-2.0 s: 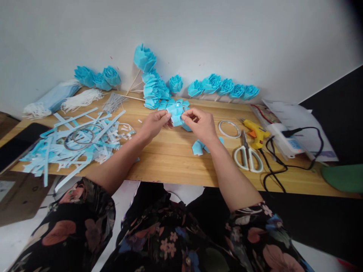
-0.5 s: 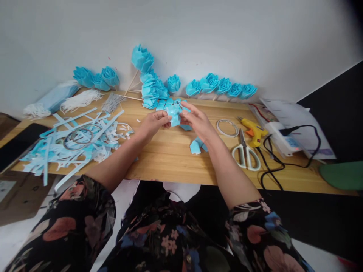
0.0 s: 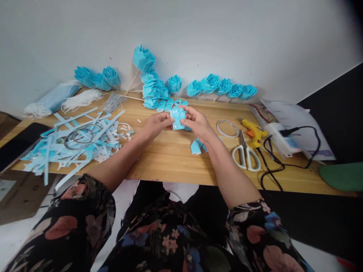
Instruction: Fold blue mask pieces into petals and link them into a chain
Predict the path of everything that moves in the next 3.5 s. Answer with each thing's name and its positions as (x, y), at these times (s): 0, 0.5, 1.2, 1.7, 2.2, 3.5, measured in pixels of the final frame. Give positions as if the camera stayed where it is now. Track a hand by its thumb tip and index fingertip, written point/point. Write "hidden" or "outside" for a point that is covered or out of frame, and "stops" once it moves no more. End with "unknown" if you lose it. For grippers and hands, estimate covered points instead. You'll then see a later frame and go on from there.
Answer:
chain of linked blue petals: (178, 118) (179, 119) (179, 121) (180, 124) (178, 125) (179, 121)
right hand: (178, 120)/(175, 107) (182, 113)/(179, 104) (178, 120)/(176, 106) (183, 114)/(183, 105) (182, 116)/(181, 106) (179, 118)/(176, 108)

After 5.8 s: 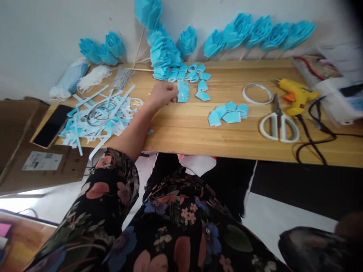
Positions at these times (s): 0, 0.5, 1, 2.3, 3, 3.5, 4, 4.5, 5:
chain of linked blue petals: (183, 91) (177, 80) (139, 40) (136, 39) (173, 63) (186, 79) (182, 85) stops
blue mask petal: hidden hidden hidden hidden hidden (230, 107) (228, 106) (190, 72) (190, 76)
bunch of loose blue petals: (192, 74) (192, 74) (192, 74) (170, 82) (182, 120) stops
left hand: (175, 93)/(174, 97) (174, 81)/(170, 87) (142, 53)/(145, 65) (144, 52)/(145, 65) (170, 71)/(168, 79) (179, 85)/(176, 91) (168, 84)/(172, 84) (183, 67)/(185, 88) (187, 81)/(180, 92)

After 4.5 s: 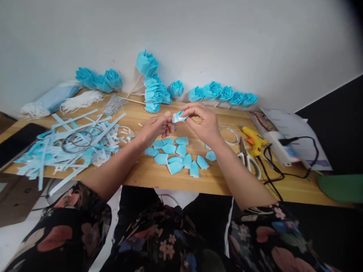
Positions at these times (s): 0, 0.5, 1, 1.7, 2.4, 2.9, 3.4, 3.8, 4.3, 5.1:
left hand: (174, 113)/(174, 127) (176, 122)/(170, 129) (173, 121)/(168, 127) (175, 125)/(175, 126) (173, 127)/(176, 128) (175, 126)/(175, 129) (173, 127)/(175, 130) (173, 127)/(174, 130) (172, 120)/(171, 126) (175, 126)/(171, 129)
right hand: (186, 118)/(181, 119) (182, 121)/(181, 124) (183, 120)/(181, 124) (180, 124)/(178, 127) (180, 126)/(177, 128) (179, 126)/(177, 129) (180, 126)/(177, 129) (180, 126)/(177, 129) (181, 122)/(180, 125) (178, 126)/(178, 130)

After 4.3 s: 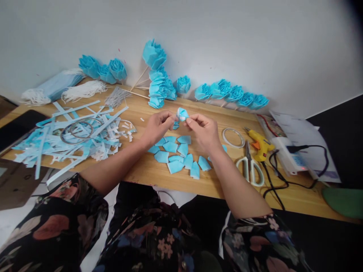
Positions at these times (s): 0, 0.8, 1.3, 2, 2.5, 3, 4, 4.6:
left hand: (176, 117)/(175, 123) (179, 123)/(175, 127) (177, 113)/(171, 111) (178, 123)/(178, 123) (179, 124)/(178, 125) (178, 124)/(179, 125) (137, 109)/(135, 99) (146, 117)/(146, 122)

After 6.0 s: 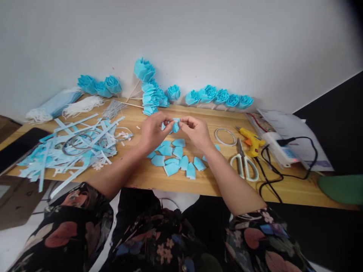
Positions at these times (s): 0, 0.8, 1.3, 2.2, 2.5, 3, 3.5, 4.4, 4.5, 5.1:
left hand: (172, 122)/(171, 125) (173, 123)/(175, 126) (173, 121)/(169, 125) (169, 121)/(167, 125) (168, 119)/(168, 120) (172, 124)/(173, 124) (171, 125)/(173, 126) (168, 120)/(166, 122) (165, 118)/(164, 120) (113, 117)/(113, 118)
right hand: (178, 123)/(177, 124) (178, 124)/(175, 127) (179, 122)/(177, 124) (178, 123)/(176, 125) (180, 122)/(178, 125) (177, 125)/(174, 127) (178, 125)/(174, 127) (180, 123)/(177, 125) (181, 122)/(178, 123) (180, 121)/(178, 116)

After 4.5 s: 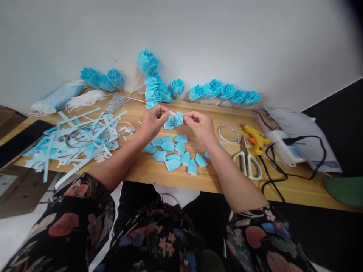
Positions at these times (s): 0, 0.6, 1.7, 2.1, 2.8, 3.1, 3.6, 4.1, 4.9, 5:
chain of linked blue petals: (169, 123) (169, 123) (169, 123) (170, 123) (175, 118) (175, 120) (180, 116) (173, 111) (180, 112) (180, 112)
blue mask petal: (179, 119) (178, 118) (184, 111) (186, 111) (191, 117) (184, 123) (186, 118) (192, 114) (178, 123) (178, 123)
left hand: (168, 113)/(167, 116) (115, 111)/(115, 112) (161, 116)/(163, 116) (164, 116)/(163, 119) (170, 112)/(167, 112) (171, 113)/(169, 113) (178, 108)/(175, 119) (169, 113)/(168, 116) (175, 116)/(174, 121) (175, 117)/(174, 121)
right hand: (184, 117)/(181, 119) (183, 116)/(181, 111) (188, 113)/(188, 102) (189, 113)/(190, 108) (195, 115)/(194, 114) (187, 121)/(188, 121) (188, 117)/(189, 117) (193, 112)/(193, 112) (179, 123)/(181, 117) (179, 122)/(181, 117)

